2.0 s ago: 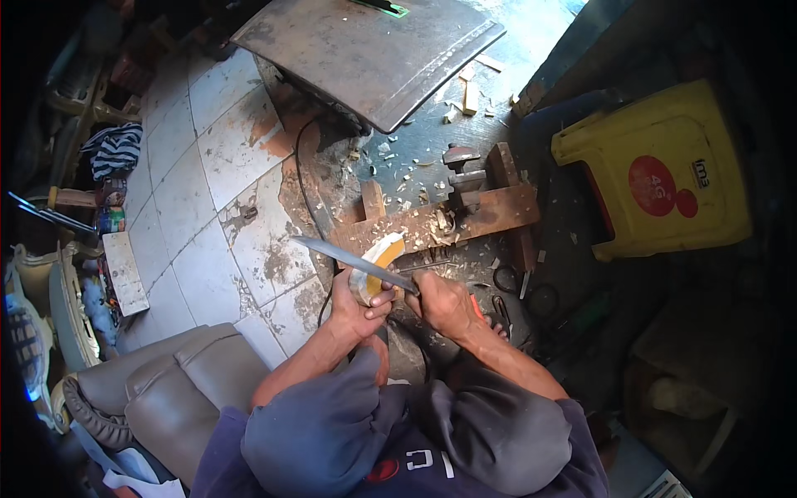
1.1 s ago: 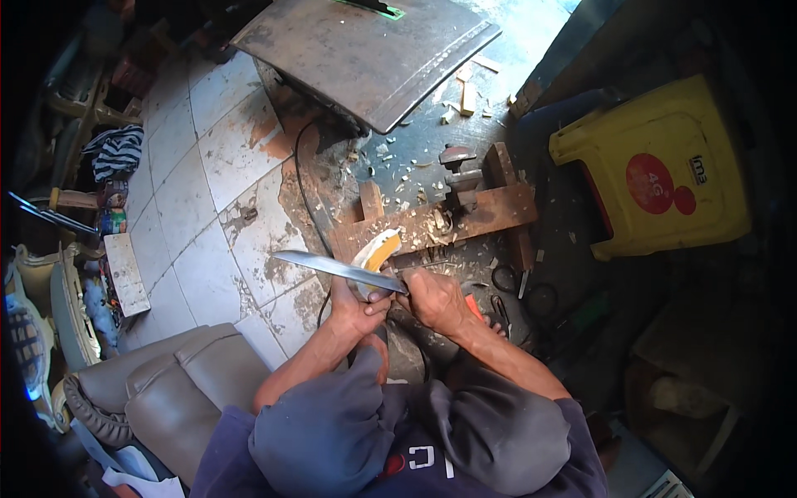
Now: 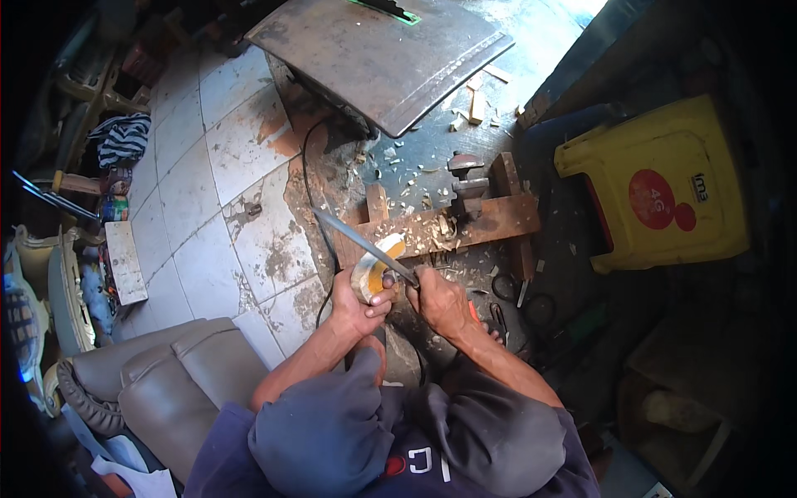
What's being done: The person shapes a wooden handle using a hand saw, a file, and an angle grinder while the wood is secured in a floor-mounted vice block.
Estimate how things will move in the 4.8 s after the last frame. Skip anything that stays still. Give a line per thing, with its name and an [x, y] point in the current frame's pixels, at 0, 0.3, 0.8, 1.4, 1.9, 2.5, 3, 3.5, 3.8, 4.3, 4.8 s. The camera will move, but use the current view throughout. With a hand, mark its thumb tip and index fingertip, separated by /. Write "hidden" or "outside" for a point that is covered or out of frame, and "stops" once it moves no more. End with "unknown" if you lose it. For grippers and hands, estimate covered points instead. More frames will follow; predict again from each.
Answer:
curved yellow wooden handle: [374, 265] [370, 270] [372, 266] [395, 269] [405, 280] [393, 268] [389, 253] [384, 255] stops
long knife with dark handle: [380, 255] [400, 248] [414, 245] [455, 287] [458, 279] [448, 274] [391, 258] [402, 253] [423, 246] [401, 248] [400, 250]
left hand: [362, 267]/[386, 267] [363, 268]/[387, 264] [365, 265]/[388, 262] [379, 296]/[403, 253] [393, 308]/[414, 260] [380, 265]/[383, 255] [348, 231]/[359, 240] [342, 236]/[357, 243] stops
right hand: [410, 288]/[423, 280] [417, 279]/[429, 274] [421, 275]/[434, 268] [451, 316]/[459, 308] [455, 300]/[464, 296] [447, 295]/[457, 290] [420, 287]/[431, 275] [420, 283]/[432, 273] [424, 281]/[438, 274] [421, 281]/[434, 272] [421, 280]/[431, 268]

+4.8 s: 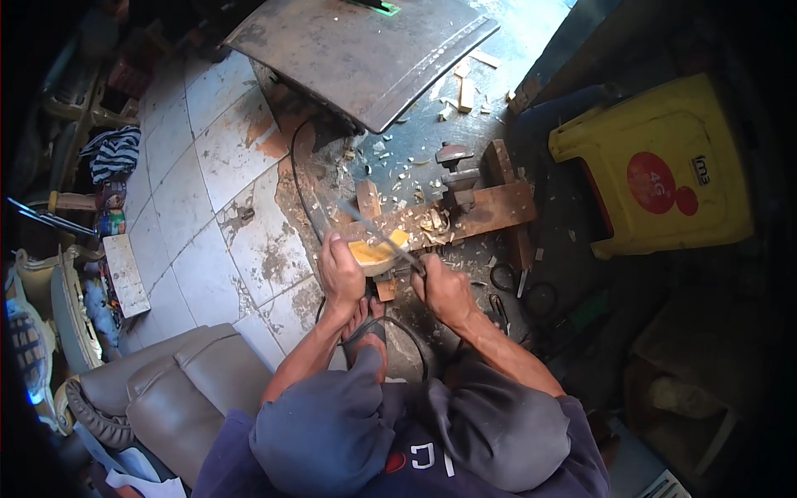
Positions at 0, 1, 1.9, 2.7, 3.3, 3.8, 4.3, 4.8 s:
long knife with dark handle: [392, 245] [407, 243] [425, 243] [399, 245] [392, 243] [393, 240] [420, 235] [413, 208]
left hand: [333, 237]/[348, 243] [331, 239]/[346, 244] [331, 241]/[346, 248] [323, 243]/[343, 248] [322, 241]/[342, 246] [329, 240]/[349, 244] [330, 244]/[354, 251] [373, 279]/[362, 247]

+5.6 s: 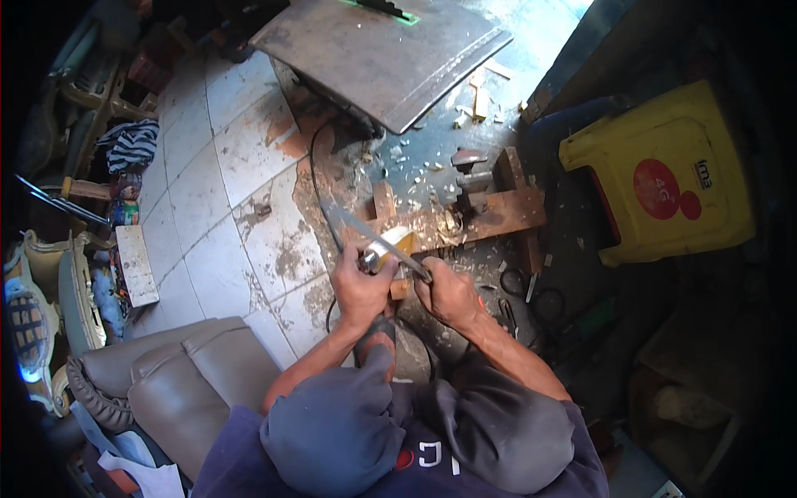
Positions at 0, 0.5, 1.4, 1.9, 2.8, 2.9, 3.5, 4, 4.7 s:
curved yellow wooden handle: [387, 245] [383, 250] [383, 252] [385, 254] [384, 255] [386, 255] [383, 259] [387, 262] [396, 260]
long knife with dark handle: [390, 248] [403, 243] [406, 245] [402, 233] [406, 244] [403, 248] [402, 234] [405, 243] [411, 235]
left hand: [396, 257]/[376, 246] [393, 256]/[372, 248] [391, 260]/[372, 256] [388, 269]/[369, 265] [387, 271]/[368, 272] [387, 274]/[369, 275] [385, 279]/[367, 279] [391, 281]/[371, 284] [402, 281]/[379, 287]

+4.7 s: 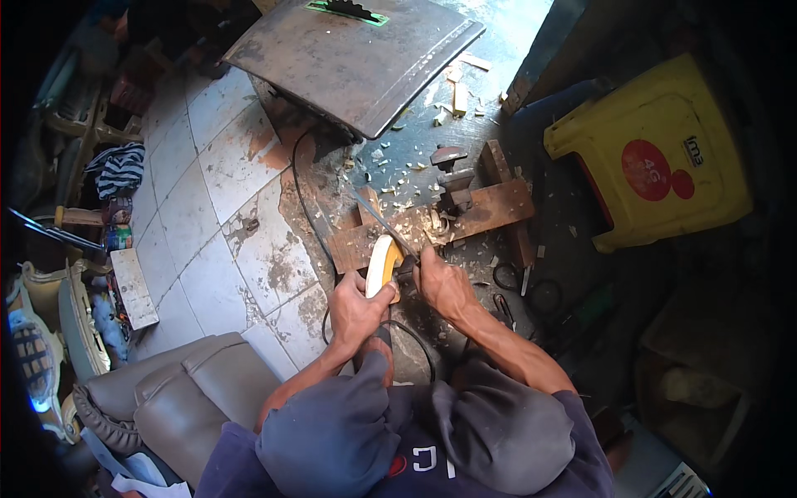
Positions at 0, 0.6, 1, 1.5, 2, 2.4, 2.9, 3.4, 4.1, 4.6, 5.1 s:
long knife with dark handle: [396, 238] [392, 242] [371, 253] [385, 253] [408, 237] [381, 257] [415, 242] [401, 236] [415, 242] [419, 248] [405, 243]
left hand: [390, 285]/[368, 293] [395, 288]/[370, 298] [396, 289]/[370, 297] [396, 291]/[373, 298] [395, 289]/[377, 295] [398, 292]/[380, 298] [399, 292]/[386, 290] stops
right hand: [409, 275]/[423, 265] [410, 276]/[424, 266] [410, 278]/[424, 269] [417, 285]/[430, 278] [421, 283]/[433, 273] stops

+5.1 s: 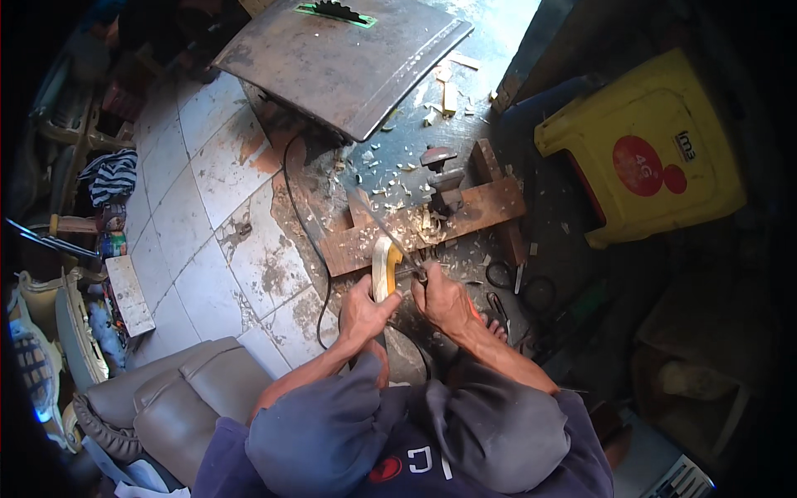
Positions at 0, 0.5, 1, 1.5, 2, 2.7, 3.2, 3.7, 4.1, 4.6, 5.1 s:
curved yellow wooden handle: [385, 266] [380, 268] [386, 263] [384, 265] [382, 263] [384, 262] [371, 241] [427, 228] [492, 239] [484, 267] [441, 290]
long knife with dark handle: [398, 247] [392, 243] [414, 238] [427, 243] [426, 239] [427, 241] [514, 229] [526, 196] [537, 227] stops
left hand: [397, 298]/[385, 292] [389, 293]/[374, 284] [387, 292]/[373, 283] [374, 292]/[366, 274] [371, 294]/[366, 278] [371, 290]/[365, 271] [363, 273]/[359, 265] [400, 246]/[397, 222] [423, 224]/[425, 193] [434, 299]/[427, 282] [418, 314]/[429, 291]
right hand: [417, 283]/[429, 273] [417, 283]/[430, 278] [426, 277]/[433, 271] [430, 267]/[439, 257] [430, 284]/[438, 270] [430, 287]/[439, 275] [500, 259]/[511, 250] [526, 226]/[529, 202] [485, 257]/[485, 217] [451, 273]/[469, 265] [412, 314]/[419, 309]

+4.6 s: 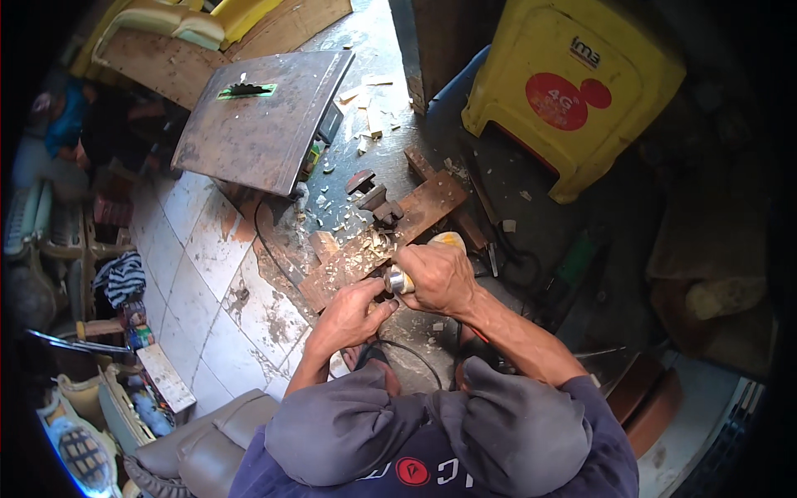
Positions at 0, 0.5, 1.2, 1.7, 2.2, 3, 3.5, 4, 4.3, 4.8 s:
curved yellow wooden handle: [426, 263] [393, 296] [353, 274] [337, 269] [337, 268] [336, 271] [336, 274] [335, 275] [336, 273] [354, 251]
green angle grinder: [569, 271] [569, 271] [569, 271] [569, 271] [569, 271] [569, 271] [569, 271] [569, 271] [569, 271] [586, 267]
left hand: [395, 305]/[387, 293] [383, 323]/[390, 300] [377, 297]/[377, 271] [353, 284]/[352, 267] [350, 283]/[350, 267] [348, 286]/[346, 269] [350, 288]/[349, 270] [350, 291]/[344, 268] [351, 287]/[344, 266] [360, 266]/[351, 254]
right hand: [397, 278]/[409, 266] [367, 324]/[369, 318] [454, 240]/[458, 226] [470, 301]/[475, 289] [454, 299]/[457, 288] [455, 302]/[458, 293] [455, 303]/[458, 293] [461, 292]/[465, 285] [465, 295]/[467, 288] [573, 262]/[592, 258]

